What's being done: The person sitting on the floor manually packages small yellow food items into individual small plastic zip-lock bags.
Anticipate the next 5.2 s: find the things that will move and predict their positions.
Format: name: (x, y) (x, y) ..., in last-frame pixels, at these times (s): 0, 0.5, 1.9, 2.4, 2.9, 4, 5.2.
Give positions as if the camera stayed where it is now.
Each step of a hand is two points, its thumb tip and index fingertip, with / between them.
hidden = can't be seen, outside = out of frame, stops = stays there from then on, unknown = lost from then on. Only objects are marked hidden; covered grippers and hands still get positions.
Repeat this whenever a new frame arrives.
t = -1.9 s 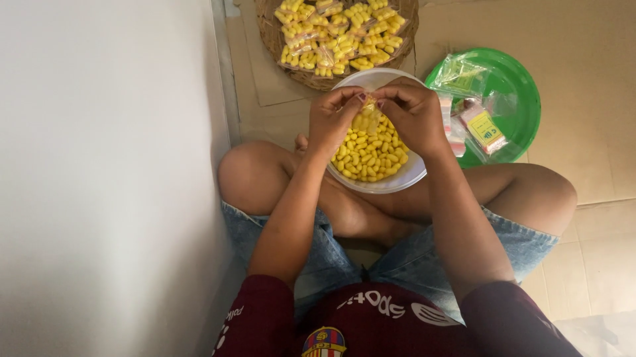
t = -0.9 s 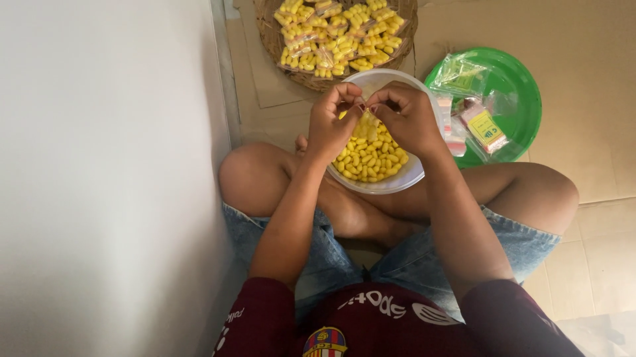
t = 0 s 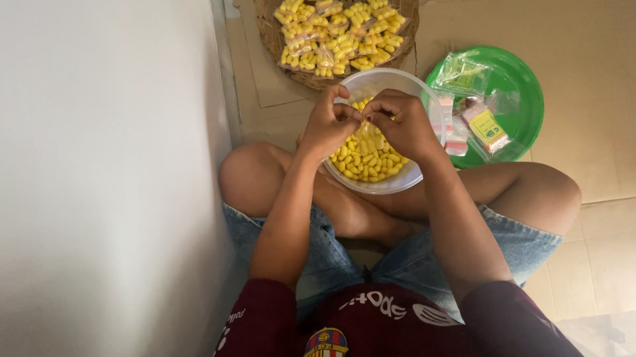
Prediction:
left hand: (357, 123)/(348, 98) (356, 120)/(359, 93) (364, 117)/(357, 97) (365, 118)/(355, 88) (365, 119)/(352, 82) (357, 114)/(340, 83) (358, 121)/(363, 112)
right hand: (372, 116)/(366, 117) (376, 114)/(372, 114) (385, 116)/(385, 114) (376, 121)/(377, 116) stops

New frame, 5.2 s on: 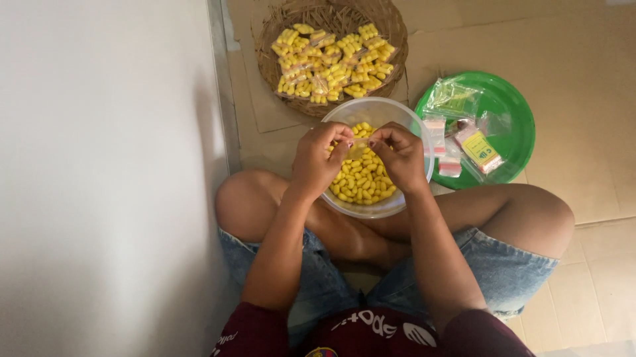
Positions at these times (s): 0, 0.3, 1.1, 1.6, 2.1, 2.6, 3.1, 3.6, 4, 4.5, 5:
small zip-lock bag filled with yellow pieces: (358, 148) (324, 41) (349, 37) stops
small empty clear zip-lock bag: (496, 123) (496, 123) (496, 123) (496, 123) (496, 123) (496, 123) (489, 117) (439, 114) (365, 162) (373, 150) (376, 154)
left hand: (349, 145)/(353, 137) (313, 51)/(318, 40) (325, 31)/(330, 5) (327, 122)/(308, 95) (331, 126)/(319, 98) (338, 127)/(328, 99) (336, 128)/(328, 101) (358, 137)/(362, 125) (366, 146)/(372, 140) (367, 143)/(365, 126) (370, 147)/(368, 134)
right hand: (368, 144)/(370, 142) (378, 153)/(379, 151) (374, 147)/(375, 144) (484, 115)/(480, 108) (494, 123)/(513, 120) (497, 131)/(505, 134) (492, 120)/(496, 126) (445, 103)/(442, 110) (376, 147)/(367, 152) (392, 138)/(379, 147) (388, 144)/(381, 152)

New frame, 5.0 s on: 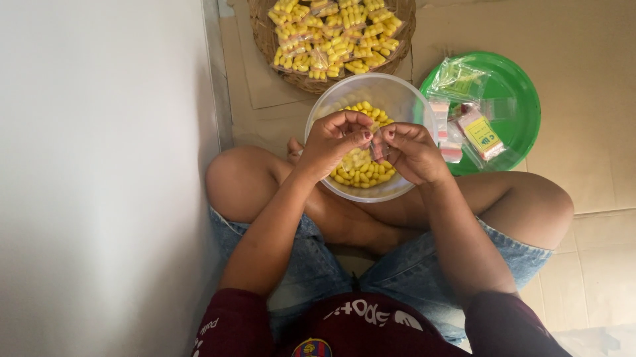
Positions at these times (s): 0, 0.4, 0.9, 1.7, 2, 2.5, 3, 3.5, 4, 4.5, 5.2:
small empty clear zip-lock bag: (377, 144) (377, 145) (377, 145) (374, 134) (380, 120) (378, 121) (378, 122) (378, 123) (379, 121) (379, 122) (373, 124)
left hand: (370, 135)/(368, 120) (372, 136)/(370, 122) (371, 135)/(371, 122) (373, 128)/(369, 126) (371, 130)/(380, 126) (380, 139)/(381, 130) (375, 139)/(377, 129) (377, 140)/(378, 130) (379, 142)/(379, 131) (377, 140)/(378, 131) (373, 132)/(372, 132)
right hand: (389, 132)/(382, 140) (389, 134)/(380, 142) (388, 135)/(381, 141) (375, 137)/(379, 131) (379, 129)/(386, 126) (380, 137)/(386, 130) (385, 135)/(387, 129) (384, 135)/(387, 129) (384, 137)/(388, 129) (385, 136)/(388, 130) (381, 136)/(378, 130)

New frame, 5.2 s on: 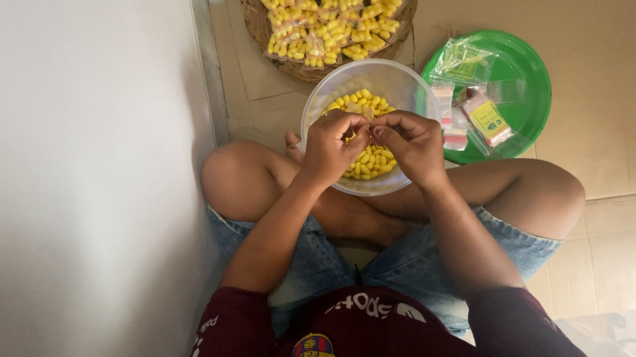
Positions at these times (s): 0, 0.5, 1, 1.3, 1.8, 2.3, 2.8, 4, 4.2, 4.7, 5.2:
left hand: (368, 126)/(367, 126) (366, 127)/(365, 130) (359, 124)/(364, 124) (370, 126)/(371, 121) (362, 126)/(367, 122) (361, 125)/(357, 128) (362, 125)/(364, 110) (352, 113)/(353, 109) (342, 106)/(345, 103) (374, 125)/(368, 111) (361, 124)/(365, 122)
right hand: (376, 130)/(373, 124) (379, 126)/(373, 127) (381, 126)/(377, 128) (376, 127)/(373, 126) (377, 124)/(379, 116) (377, 124)/(379, 122) (370, 131)/(364, 127) (369, 128)/(373, 125) (380, 122)/(376, 120) (374, 123)/(388, 116) (376, 126)/(384, 115)

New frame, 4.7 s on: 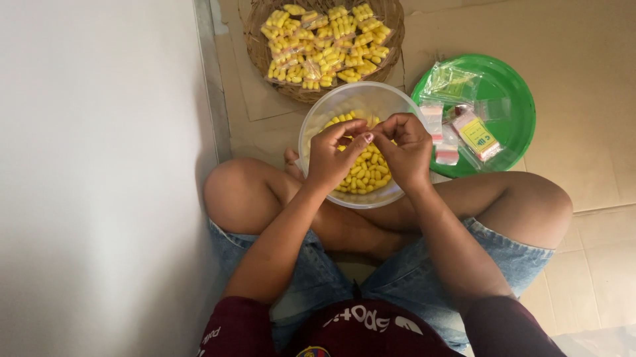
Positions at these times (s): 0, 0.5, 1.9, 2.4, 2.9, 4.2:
small empty clear zip-lock bag: (371, 130) (367, 131) (365, 125) (360, 142) (359, 143) (353, 143)
left hand: (370, 137)/(364, 123) (358, 136)/(362, 134) (357, 137)/(362, 136) (355, 144)/(354, 144) (354, 141)/(352, 147) (350, 149)/(350, 118)
right hand: (371, 135)/(384, 128) (373, 137)/(380, 127) (372, 140)/(367, 140) (369, 145)/(366, 145) (367, 142)/(359, 143) (353, 150)/(350, 148)

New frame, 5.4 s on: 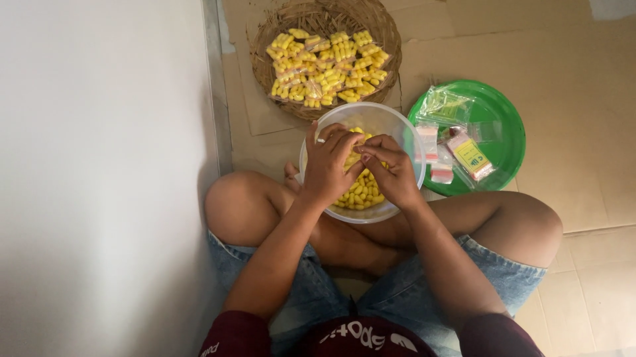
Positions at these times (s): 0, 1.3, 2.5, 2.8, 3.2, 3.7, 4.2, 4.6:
small empty clear zip-lock bag: (357, 151) (360, 147) (348, 142) (346, 143) (340, 142) stops
left hand: (365, 159)/(364, 135) (366, 158)/(355, 111) (365, 148)/(357, 124) (364, 151)/(352, 123) (361, 149)/(344, 121) stops
right hand: (365, 156)/(355, 148) (364, 153)/(358, 150) (388, 137)/(382, 127) (376, 140)/(368, 138) (382, 152)/(382, 148) (376, 160)/(380, 160) (360, 174)/(358, 161) (365, 174)/(364, 163)

